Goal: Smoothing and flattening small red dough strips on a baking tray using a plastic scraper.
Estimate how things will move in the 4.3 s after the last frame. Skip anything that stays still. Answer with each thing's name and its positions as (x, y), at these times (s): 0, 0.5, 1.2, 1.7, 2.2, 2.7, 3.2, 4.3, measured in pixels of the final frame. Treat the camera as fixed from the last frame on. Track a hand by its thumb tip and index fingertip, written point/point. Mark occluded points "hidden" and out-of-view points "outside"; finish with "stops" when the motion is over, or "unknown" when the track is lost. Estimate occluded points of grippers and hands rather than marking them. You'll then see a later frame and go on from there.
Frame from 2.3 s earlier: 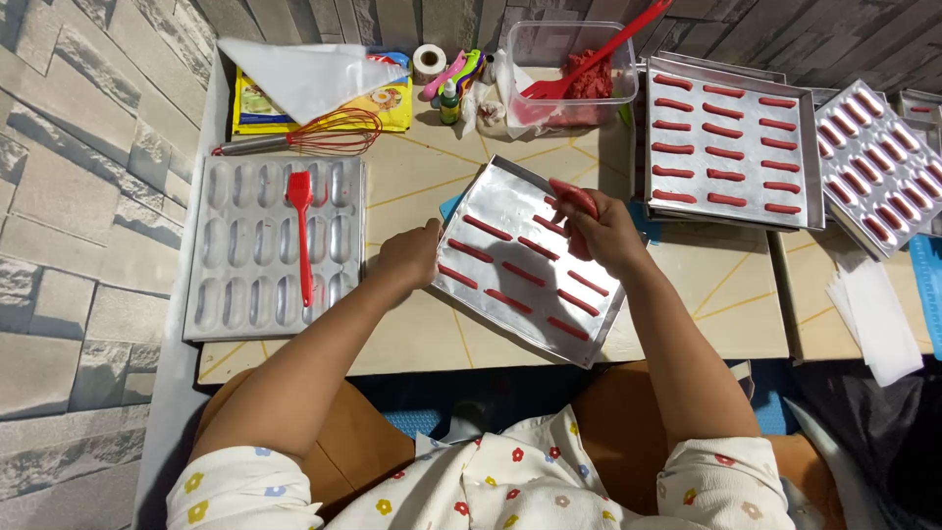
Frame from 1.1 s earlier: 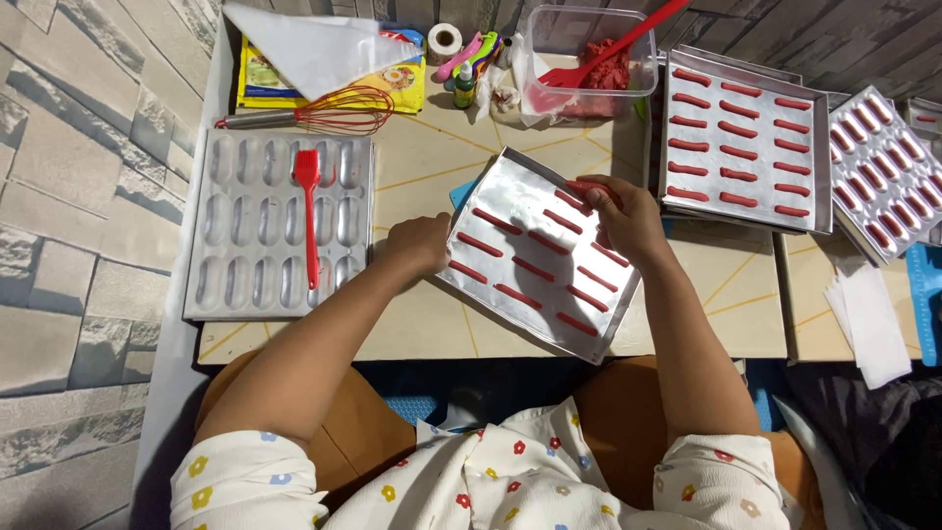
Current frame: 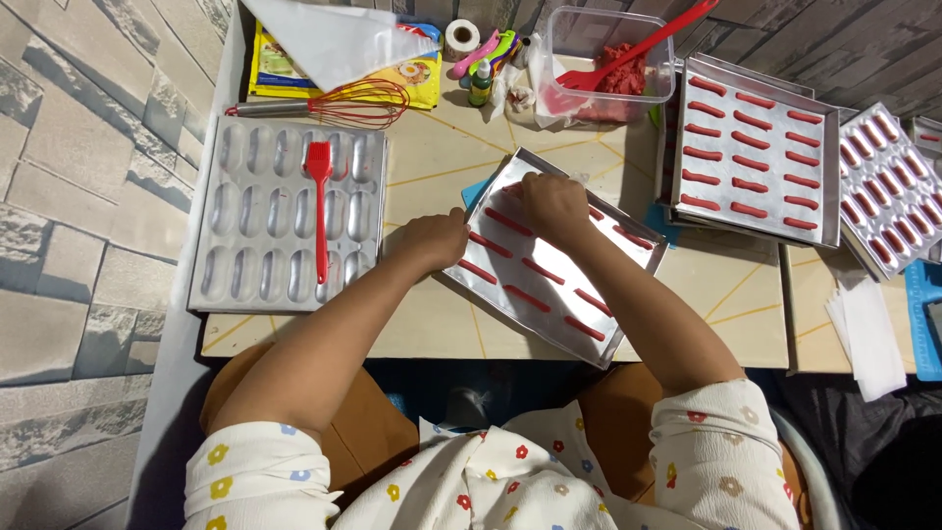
piping bag of red dough: (533, 199) (529, 198) (544, 205) (549, 209) (556, 212) (569, 213) (613, 205) (599, 211)
right hand: (519, 192)/(536, 197) (517, 199)/(537, 201) (531, 208)/(539, 209) (541, 217)/(548, 214) (547, 222)/(550, 219) (556, 225)/(561, 228) (589, 218)/(606, 176) (592, 196)/(584, 213)

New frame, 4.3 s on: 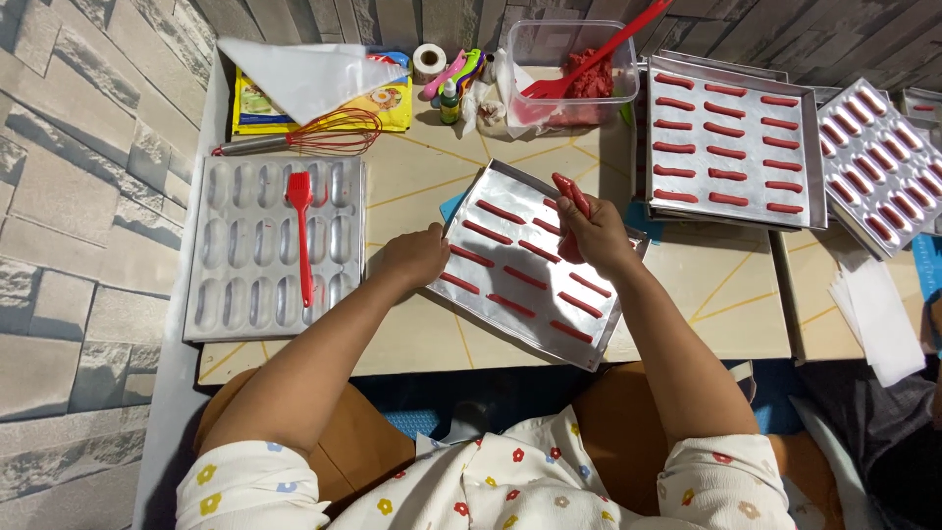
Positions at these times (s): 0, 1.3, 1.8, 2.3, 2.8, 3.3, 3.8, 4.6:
piping bag of red dough: (573, 215) (538, 179) (515, 179) (514, 182) (527, 187) (537, 191) (543, 193) (548, 194)
right hand: (563, 200)/(559, 218) (530, 181)/(541, 182) (514, 183)/(526, 183) (517, 184)/(525, 186) (528, 185)/(535, 193) (540, 193)/(544, 203) (542, 192)/(547, 199) (553, 199)/(558, 204)

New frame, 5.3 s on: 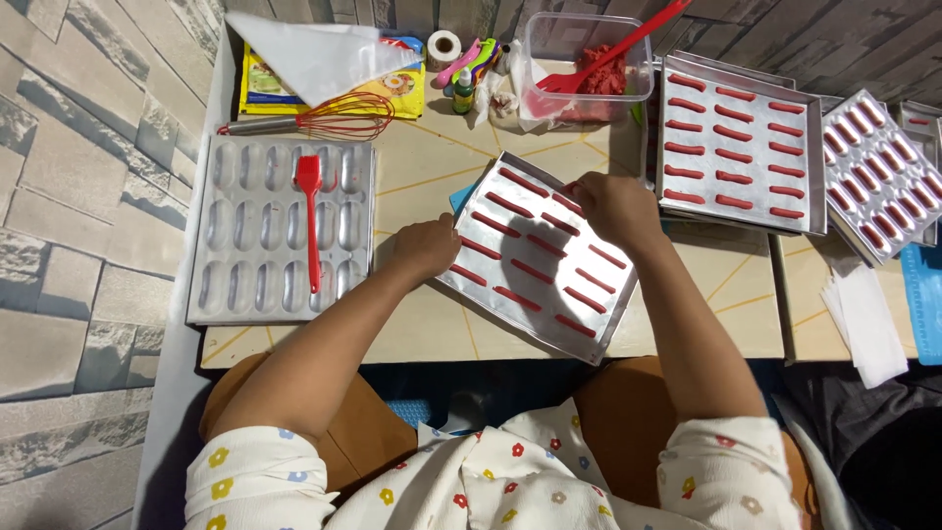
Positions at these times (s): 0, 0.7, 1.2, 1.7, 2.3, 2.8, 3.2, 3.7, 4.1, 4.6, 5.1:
flat metal baking tray with red dough strips: (540, 258) (554, 259) (545, 262) (556, 259) (556, 259) (556, 259) (556, 259) (556, 259) (553, 255) (562, 252) (566, 250)
piping bag of red dough: (581, 191) (701, 220) (684, 222) (552, 234) (465, 263) (418, 242) (259, 201) (276, 214) (288, 223) stops
left hand: (452, 232)/(444, 233) (559, 188)/(570, 183) (550, 195)/(556, 195) (577, 249)/(559, 216) (495, 261)/(484, 256) (438, 228)/(434, 234) (292, 216)/(261, 195) (334, 208)/(315, 168) (459, 210)/(463, 186) (461, 213)/(468, 188) (472, 211)/(477, 183)
right hand: (583, 191)/(582, 195) (713, 187)/(699, 186) (693, 192)/(682, 188) (568, 273)/(575, 202) (504, 348)/(501, 248) (496, 405)/(469, 348) (484, 373)/(449, 347) (483, 353)/(464, 345) (501, 330)/(495, 316) (517, 297)/(514, 299) (526, 296)/(523, 288)

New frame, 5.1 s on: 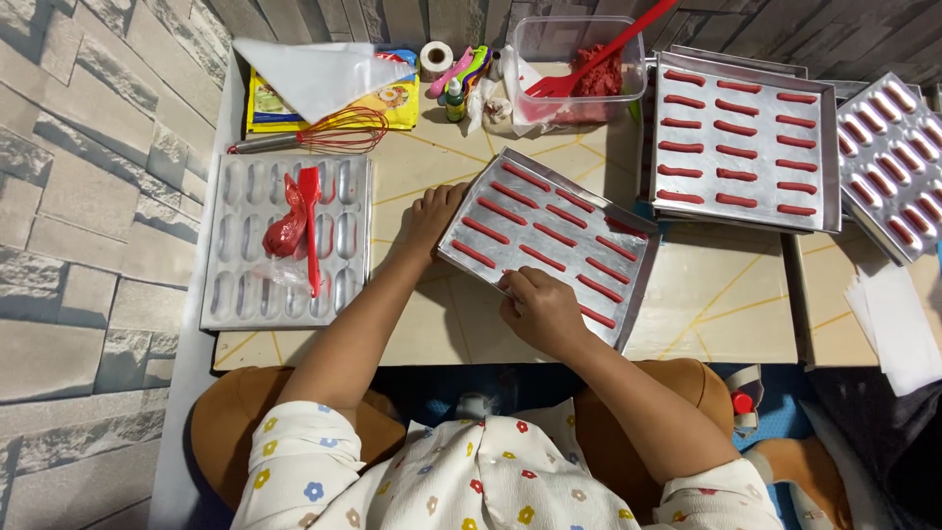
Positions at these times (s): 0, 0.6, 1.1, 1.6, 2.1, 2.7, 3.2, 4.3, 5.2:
flat metal baking tray with red dough strips: (548, 250) (515, 249) (510, 223) (512, 220) (512, 220) (514, 226) (515, 230) (518, 237) (529, 253)
blue plastic scraper: (433, 197) (397, 189) (457, 245) (514, 246) (497, 258) (509, 253) (498, 249) (491, 235) (492, 222)
left hand: (463, 214)/(468, 186) (389, 197)/(384, 189) (446, 254)/(437, 243) (431, 266)/(412, 236) (437, 269)/(418, 243) (443, 279)/(419, 241) (446, 285)/(420, 246) (454, 294)/(430, 256) (460, 309)/(440, 270)
right hand: (509, 297)/(504, 289) (489, 311)/(476, 309) (492, 289)/(495, 250) (526, 262)/(531, 259) (506, 276)/(511, 273) (523, 268)/(525, 267) (510, 266)/(512, 267) (504, 251)/(506, 252) (504, 238)/(505, 239)

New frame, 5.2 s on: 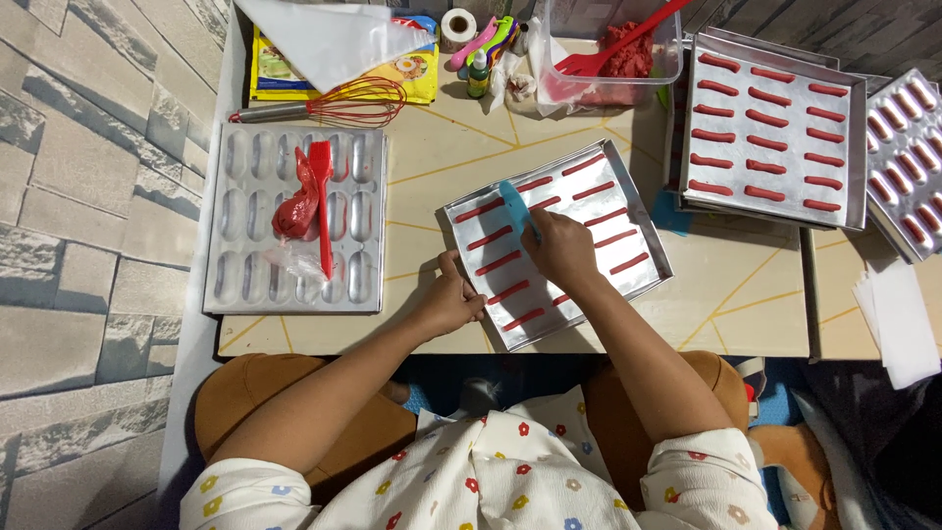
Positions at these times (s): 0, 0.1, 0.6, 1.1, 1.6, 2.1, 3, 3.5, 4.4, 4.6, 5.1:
flat metal baking tray with red dough strips: (556, 244) (556, 244) (557, 245) (551, 242) (552, 243) (553, 242) (552, 242) (550, 239) (527, 203) stops
blue plastic scraper: (517, 211) (515, 210) (546, 194) (581, 193) (572, 190) (535, 202) (526, 201) (536, 192) (554, 215) (563, 213) (519, 235)
left hand: (481, 300)/(460, 259) (482, 299)/(459, 257) (480, 297)/(454, 252) (469, 288)/(447, 246) (469, 288)/(447, 244) (469, 288)/(448, 245) (469, 289)/(448, 245) (467, 283)/(447, 245) (447, 251)/(423, 222) stops
right hand: (530, 228)/(531, 229) (529, 229)/(529, 229) (554, 219)/(560, 212) (592, 211)/(595, 209) (584, 209)/(587, 213) (546, 226)/(551, 232) (539, 220)/(543, 223) (542, 212)/(551, 213) (567, 236)/(573, 243) (571, 234)/(580, 239) (529, 255)/(540, 262)

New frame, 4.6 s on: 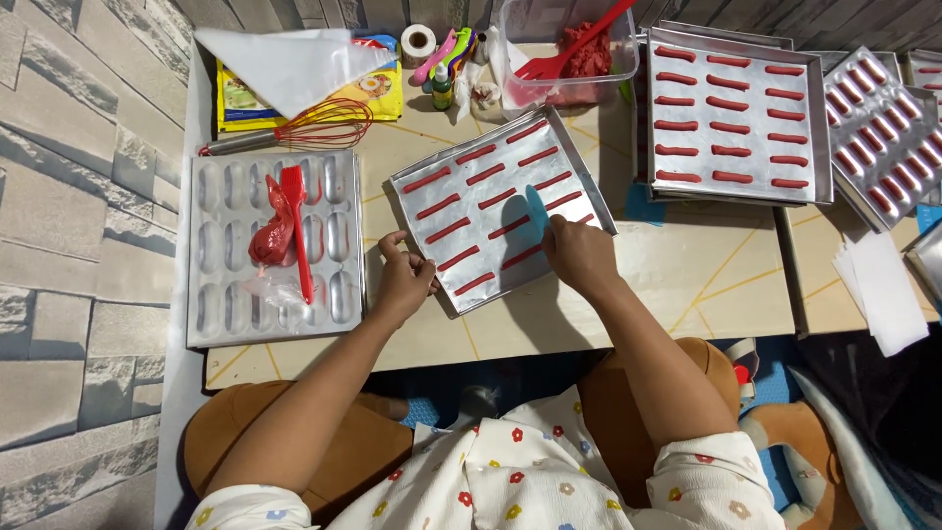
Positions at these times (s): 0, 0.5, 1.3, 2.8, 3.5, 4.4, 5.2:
flat metal baking tray with red dough strips: (500, 208) (501, 207) (501, 206) (497, 210) (498, 209) (496, 212) (514, 245)
blue plastic scraper: (537, 215) (495, 241) (495, 236) (551, 210) (597, 189) (585, 188) (541, 191)
left hand: (427, 264)/(401, 237) (428, 264)/(403, 237) (430, 265)/(404, 236) (423, 262)/(397, 233) (423, 262)/(397, 227) (421, 265)/(398, 228) (436, 295)/(416, 253)
right hand: (547, 235)/(556, 239) (508, 260)/(519, 265) (509, 254)/(518, 261) (562, 223)/(571, 226) (607, 205)/(617, 204) (594, 204)/(603, 209) (552, 207)/(560, 214)

